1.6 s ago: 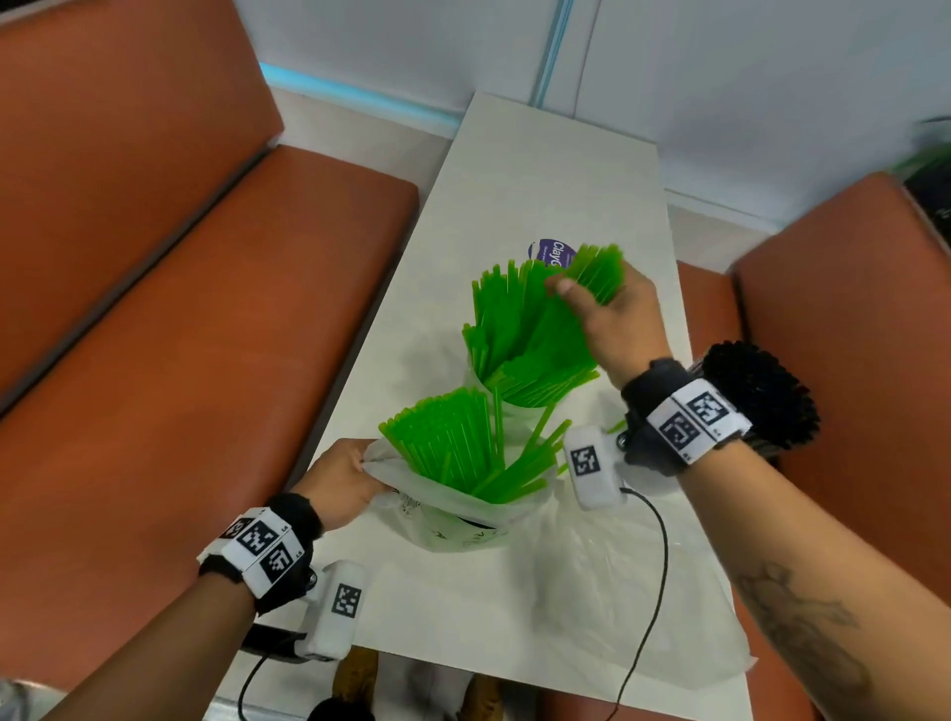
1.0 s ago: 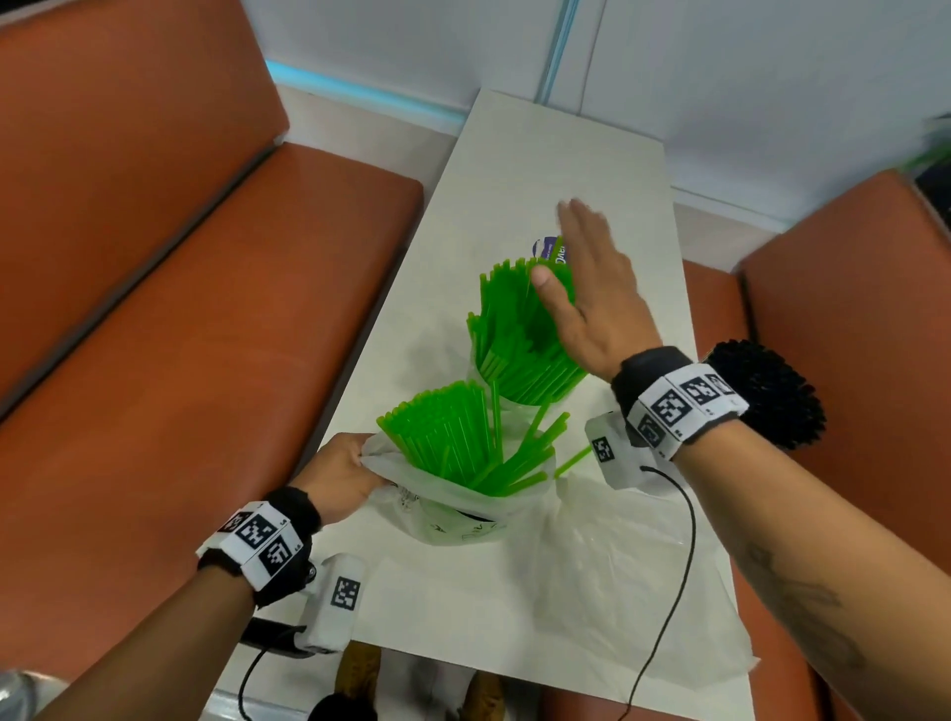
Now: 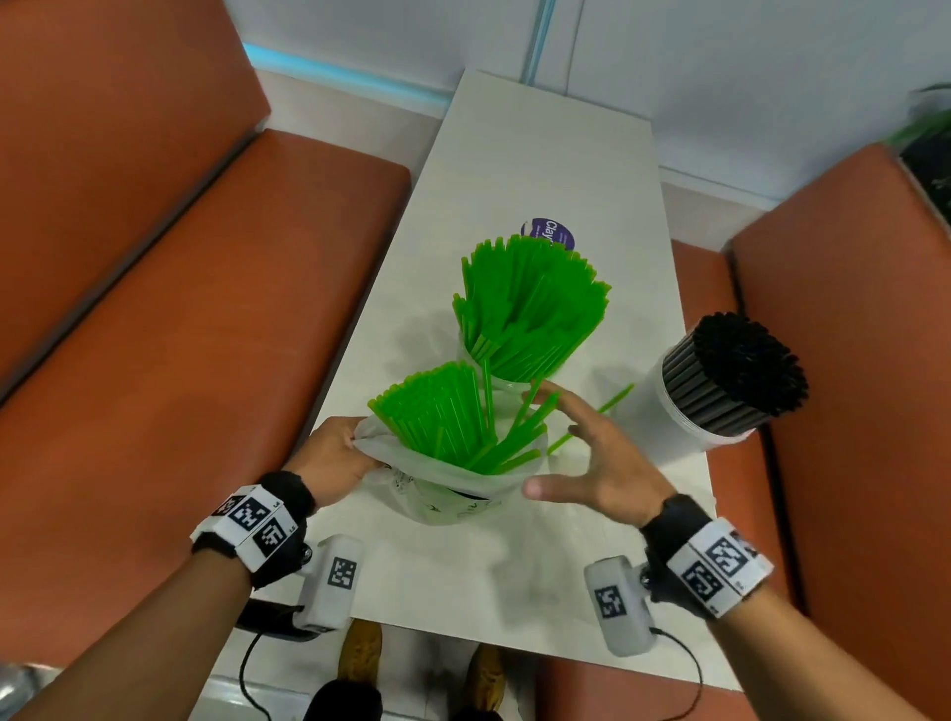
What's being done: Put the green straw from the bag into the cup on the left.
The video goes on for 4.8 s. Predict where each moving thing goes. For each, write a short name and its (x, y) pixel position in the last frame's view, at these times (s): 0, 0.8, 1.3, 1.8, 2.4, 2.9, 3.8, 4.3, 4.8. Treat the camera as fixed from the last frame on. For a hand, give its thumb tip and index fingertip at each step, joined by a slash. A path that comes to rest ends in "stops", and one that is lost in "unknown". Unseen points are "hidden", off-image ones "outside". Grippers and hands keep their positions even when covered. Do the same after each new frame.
bunch of green straws: (514, 442) (628, 233) (537, 295) hidden hidden hidden hidden hidden hidden
bunch of green straws: hidden hidden hidden hidden hidden (471, 438) (636, 216) (551, 273) hidden
right hand: (520, 487)/(526, 387) (656, 123)/(641, 141) (515, 269)/(525, 257) (518, 253)/(541, 190) (551, 387)/(539, 375) (459, 434)/(458, 386) (672, 96)/(664, 100) (529, 242)/(538, 237) (504, 278)/(504, 242)

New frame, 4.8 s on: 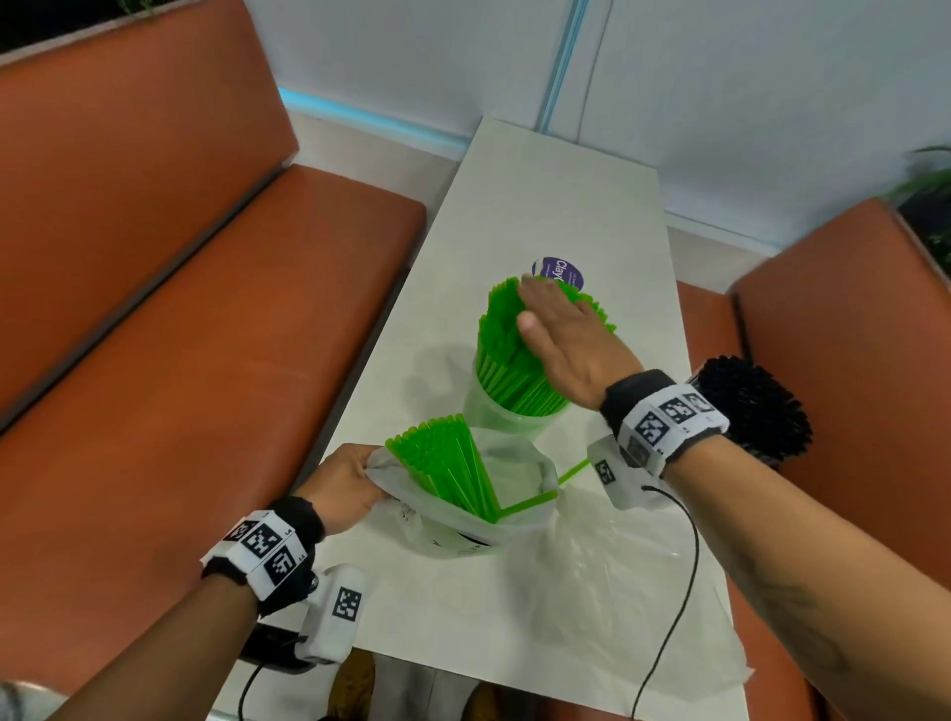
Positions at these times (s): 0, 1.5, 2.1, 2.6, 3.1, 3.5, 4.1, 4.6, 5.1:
bunch of green straws: hidden (593, 392) (579, 280) hidden hidden hidden hidden hidden hidden
bunch of green straws: hidden hidden hidden hidden hidden (478, 465) (590, 353) (579, 263) hidden
right hand: (520, 317)/(519, 283) (648, 291)/(636, 308) (582, 207)/(580, 218) (500, 341)/(506, 294) (517, 431)/(505, 425) (462, 459)/(453, 444) (626, 270)/(608, 270) (584, 204)/(578, 203) (522, 304)/(539, 241)

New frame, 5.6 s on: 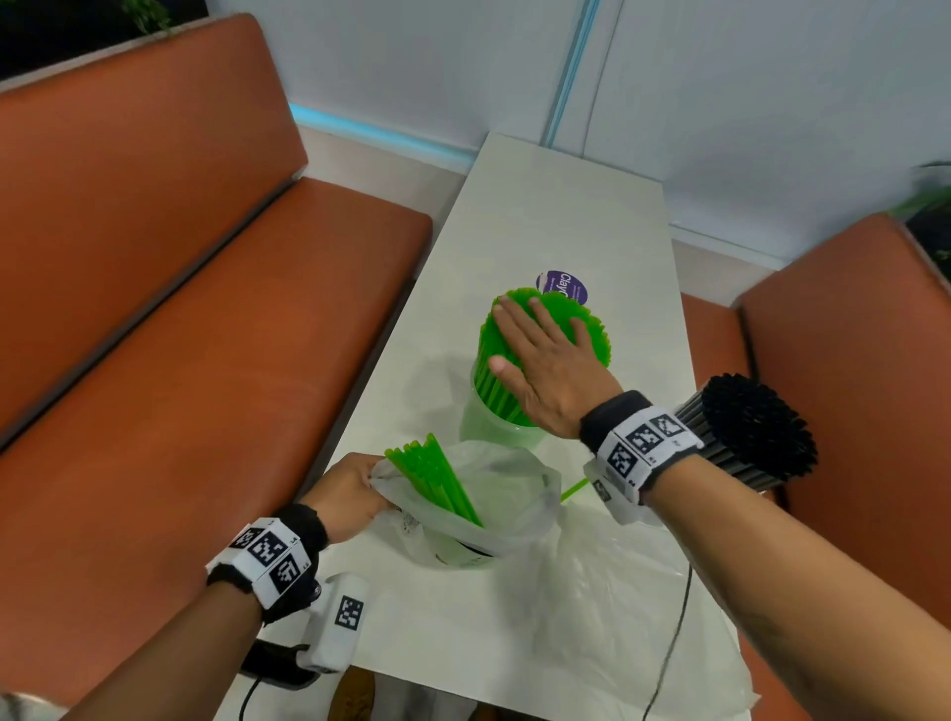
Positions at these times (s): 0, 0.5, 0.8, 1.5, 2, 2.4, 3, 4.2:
bunch of green straws: hidden hidden hidden (538, 442) (592, 263) hidden hidden hidden
left hand: (401, 501)/(418, 504) (405, 502)/(413, 501) (404, 497)/(411, 497) (396, 499)/(407, 504) stops
right hand: (495, 358)/(498, 310) (514, 358)/(516, 301) (480, 474)/(466, 441) (552, 374)/(543, 377) (605, 201)/(603, 202) (510, 333)/(540, 274) (495, 383)/(500, 321) (540, 381)/(519, 399)

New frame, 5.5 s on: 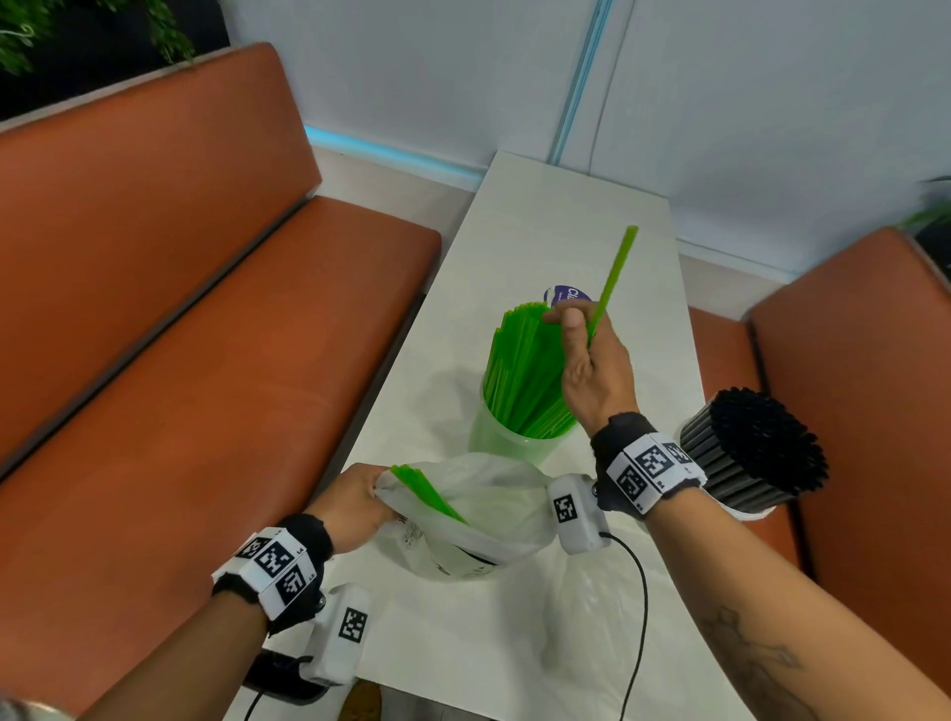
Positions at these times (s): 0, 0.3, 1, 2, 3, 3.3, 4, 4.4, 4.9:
printed plastic straw bag: (471, 523) (473, 523) (471, 527) (475, 526) (467, 563) (454, 596) (463, 582) (464, 574) (466, 556)
single green straw: (612, 282) (619, 301) (690, 285) hidden hidden hidden hidden hidden hidden
bunch of green straws: (425, 492) (425, 492) (425, 492) (425, 492) (545, 428) (609, 272) (563, 345) hidden hidden
left hand: (399, 509)/(408, 512) (399, 509)/(409, 512) (406, 510)/(420, 513) (399, 508)/(404, 512) (425, 520)/(432, 524) (421, 528)/(406, 522) (422, 521)/(401, 513) (426, 519)/(402, 501) (429, 493)/(392, 475)
right hand: (573, 306)/(553, 313) (580, 332)/(559, 336) (657, 271)/(611, 290) (522, 389)/(523, 330) (558, 359)/(538, 379) (622, 213)/(611, 226) (548, 336)/(552, 321) (522, 371)/(527, 326) (608, 385)/(598, 388)

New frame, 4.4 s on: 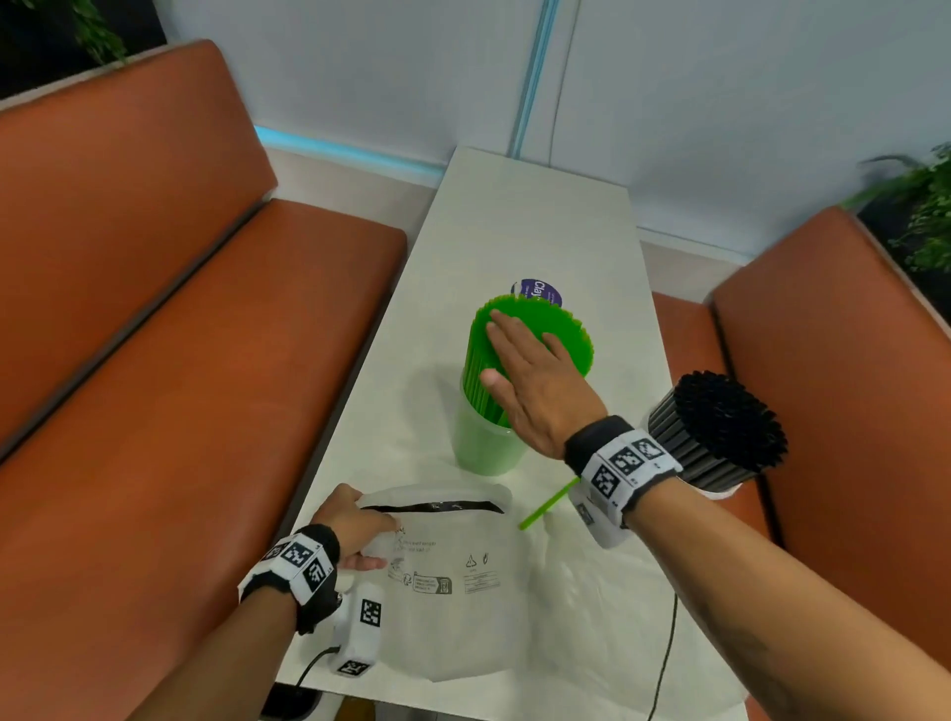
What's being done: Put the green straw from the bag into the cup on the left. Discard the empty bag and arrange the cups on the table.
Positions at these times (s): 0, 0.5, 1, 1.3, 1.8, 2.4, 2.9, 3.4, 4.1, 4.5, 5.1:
printed plastic straw bag: (443, 578) (443, 561) (443, 561) (443, 561) (443, 561) (443, 561) (443, 561) (443, 561) (443, 561) (443, 561) (466, 563)
plain clear plastic bag: (632, 610) (632, 610) (632, 610) (632, 610) (632, 610) (632, 610) (632, 610) (632, 610) (632, 610) (632, 610) (610, 604)
single green straw: (551, 502) (551, 502) (582, 467) (586, 433) (769, 162) hidden hidden hidden hidden hidden hidden
left hand: (402, 526)/(376, 509) (403, 499)/(365, 483) (392, 514)/(361, 487) (398, 513)/(369, 483) (399, 509)/(366, 473) (455, 429)/(405, 361) (529, 401)/(465, 286) (530, 411)/(506, 296) (556, 399)/(526, 293) (490, 378)/(471, 335) (454, 554)/(456, 545)
right hand: (486, 369)/(489, 323) (572, 378)/(563, 382) (540, 510)/(528, 502) (565, 474)/(533, 455) (706, 180)/(748, 95) (519, 369)/(524, 323) (564, 299)/(563, 274) (512, 340)/(521, 299) (525, 332)/(532, 299) (643, 362)/(629, 367) (633, 612)/(640, 605)

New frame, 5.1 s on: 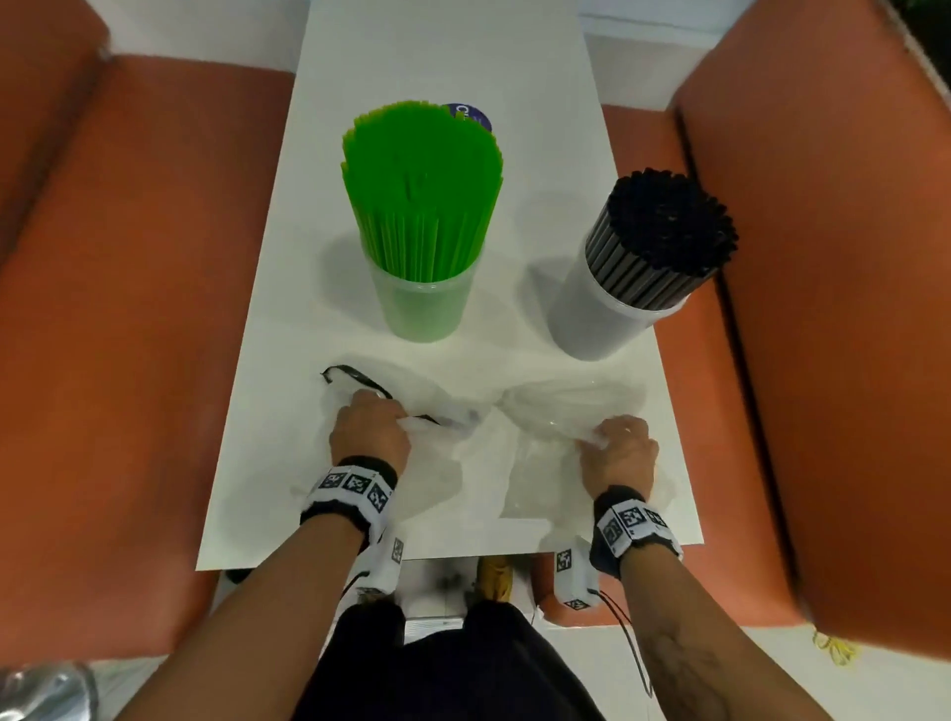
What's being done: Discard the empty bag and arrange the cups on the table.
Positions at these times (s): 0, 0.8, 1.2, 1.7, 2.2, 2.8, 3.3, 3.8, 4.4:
printed plastic straw bag: (412, 431) outside (166, 644) (260, 547) (254, 549) hidden hidden hidden hidden
plain clear plastic bag: (565, 439) (15, 577) (205, 633) (284, 546) (269, 548) hidden hidden hidden hidden
cup of green straws: (423, 226) (423, 226) (423, 226) (423, 226) (423, 226) (423, 226) (423, 226) (426, 226) (398, 103)
cup of black straws: (639, 265) (639, 265) (639, 265) (639, 265) (639, 265) (639, 265) (639, 265) (604, 274) (534, 139)
left hand: (398, 425)/(401, 416) outside (192, 641)/(186, 636) (263, 562)/(259, 562) (237, 576)/(255, 570) outside/(12, 565) (322, 303)/(237, 218) (466, 264)/(387, 200) (436, 115)/(362, 70)
right hand: (587, 442)/(594, 434) (6, 533)/outside (206, 615)/(191, 618) (294, 528)/(288, 523) (282, 528)/(279, 518) (19, 559)/(7, 537) (517, 255)/(522, 230) (577, 272)/(646, 230) (512, 114)/(571, 83)

